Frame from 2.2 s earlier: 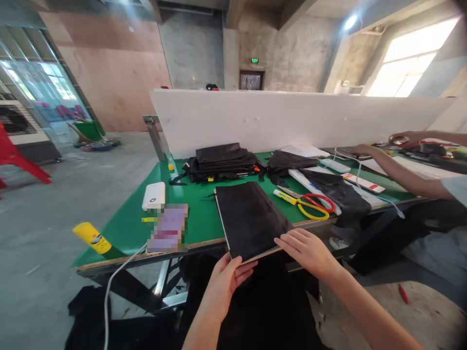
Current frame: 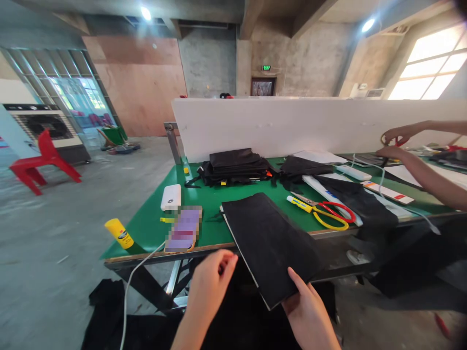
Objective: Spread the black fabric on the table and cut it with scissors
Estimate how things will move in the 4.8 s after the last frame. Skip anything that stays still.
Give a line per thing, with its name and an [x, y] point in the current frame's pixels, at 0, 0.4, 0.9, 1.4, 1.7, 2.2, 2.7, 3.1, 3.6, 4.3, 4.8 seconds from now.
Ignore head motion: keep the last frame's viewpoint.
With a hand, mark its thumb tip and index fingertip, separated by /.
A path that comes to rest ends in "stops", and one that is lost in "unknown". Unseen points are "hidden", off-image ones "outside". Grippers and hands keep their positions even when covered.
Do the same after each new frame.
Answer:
book wrapped in black fabric: [269, 245] [272, 240] [274, 238] [271, 234] [269, 234] [267, 234] [267, 224] [294, 220] [264, 241] [255, 235] [254, 234]
left hand: [234, 257]/[234, 260] [220, 213]/[222, 213] [183, 269]/[185, 249] [193, 311]/[205, 293] [212, 297]/[220, 310] [172, 328]/[176, 311] [250, 285]/[258, 286] [259, 269]/[275, 271] [245, 276]/[244, 264] [230, 271]/[236, 267] [239, 288]/[240, 277]
right hand: [291, 268]/[290, 263] [298, 268]/[298, 266] [295, 266]/[296, 264] [284, 265]/[276, 262] [297, 293]/[291, 282] [288, 288]/[271, 259] [278, 262]/[262, 246] [334, 217]/[339, 210] [311, 260]/[306, 257] [303, 260]/[299, 252] [276, 279]/[269, 268]

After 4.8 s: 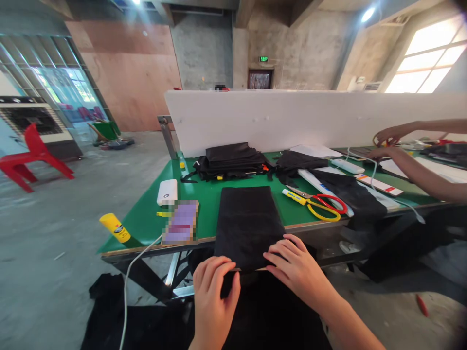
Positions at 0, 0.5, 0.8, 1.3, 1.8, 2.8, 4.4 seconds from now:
book wrapped in black fabric: [249, 226] [250, 224] [250, 223] [250, 224] [251, 223] [250, 226] [247, 215]
left hand: [233, 276]/[235, 266] [249, 265]/[258, 260] [247, 263]/[255, 261] [237, 266]/[248, 262] [247, 270]/[257, 264] [260, 304]/[269, 298] [254, 240]/[259, 262]
right hand: [269, 266]/[263, 256] [281, 264]/[270, 259] [281, 264]/[270, 256] [282, 265]/[273, 261] [279, 267]/[271, 262] [277, 271]/[271, 269] unknown

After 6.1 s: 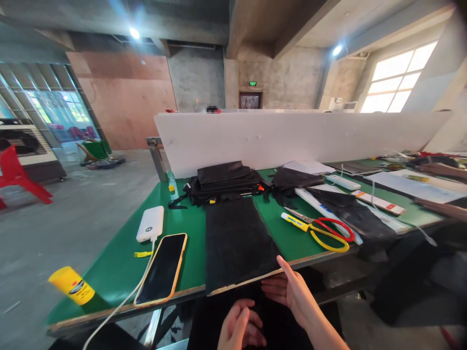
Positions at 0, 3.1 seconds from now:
book wrapped in black fabric: [239, 243] [229, 185]

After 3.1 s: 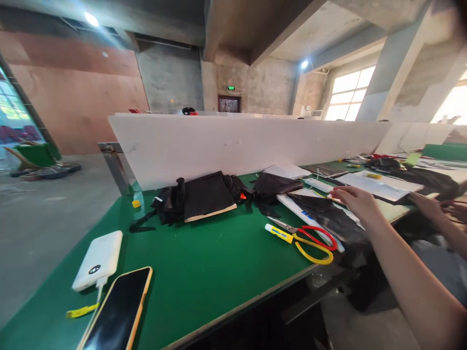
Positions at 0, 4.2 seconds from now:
white book with blue label: [306, 218] [254, 299]

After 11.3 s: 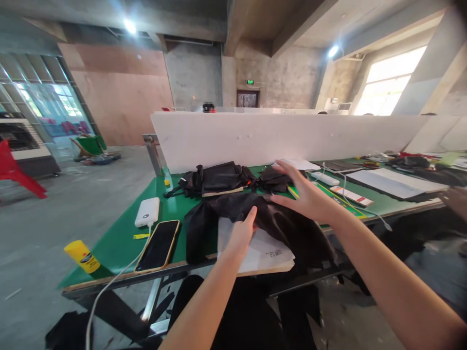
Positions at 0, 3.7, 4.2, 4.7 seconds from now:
loose black fabric sheet: [252, 216] [227, 263] [239, 264] [244, 259]
right hand: [278, 203]/[278, 165] [228, 206]/[229, 193] [231, 207]/[225, 200] [325, 268]/[341, 263]

